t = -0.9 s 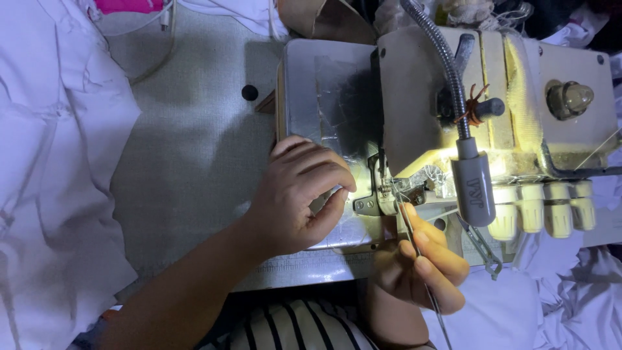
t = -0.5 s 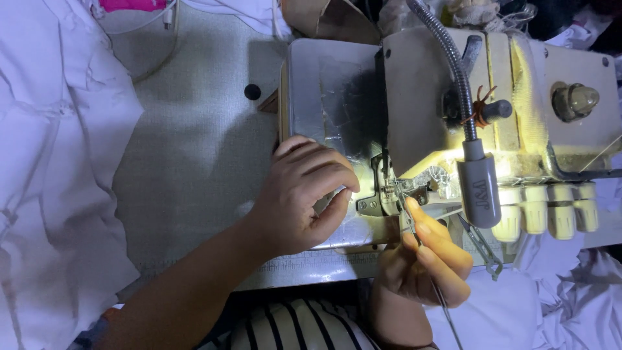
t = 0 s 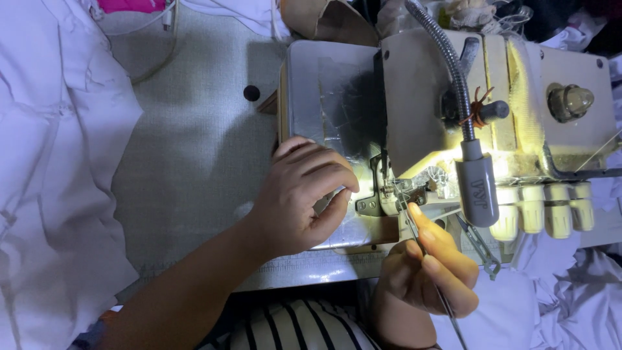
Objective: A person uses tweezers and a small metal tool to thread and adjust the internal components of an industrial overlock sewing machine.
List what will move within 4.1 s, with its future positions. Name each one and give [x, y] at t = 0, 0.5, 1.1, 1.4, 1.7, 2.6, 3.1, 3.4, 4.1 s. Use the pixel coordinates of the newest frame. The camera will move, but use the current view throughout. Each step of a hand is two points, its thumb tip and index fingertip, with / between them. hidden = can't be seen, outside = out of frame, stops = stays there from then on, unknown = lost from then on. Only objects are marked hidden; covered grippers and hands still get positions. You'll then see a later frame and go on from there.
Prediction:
long metal tweezers: [432, 276] [427, 256] [470, 277] [480, 294] [478, 275] [576, 331] [456, 265] [457, 249] [463, 252]
left hand: [345, 187]/[349, 197] [343, 187]/[350, 196] [368, 198]/[395, 196] [363, 196]/[365, 210] [399, 235]/[380, 212] [331, 228]/[329, 222] [365, 207]/[351, 206] [360, 205]/[342, 211] [361, 206]/[345, 211]
right hand: [413, 249]/[434, 261] [401, 213]/[411, 219] [449, 265]/[475, 271] [470, 276]/[485, 279] [461, 250]/[479, 265] [588, 339]/outside [430, 254]/[453, 274] [442, 243]/[461, 256] [444, 241]/[463, 254]

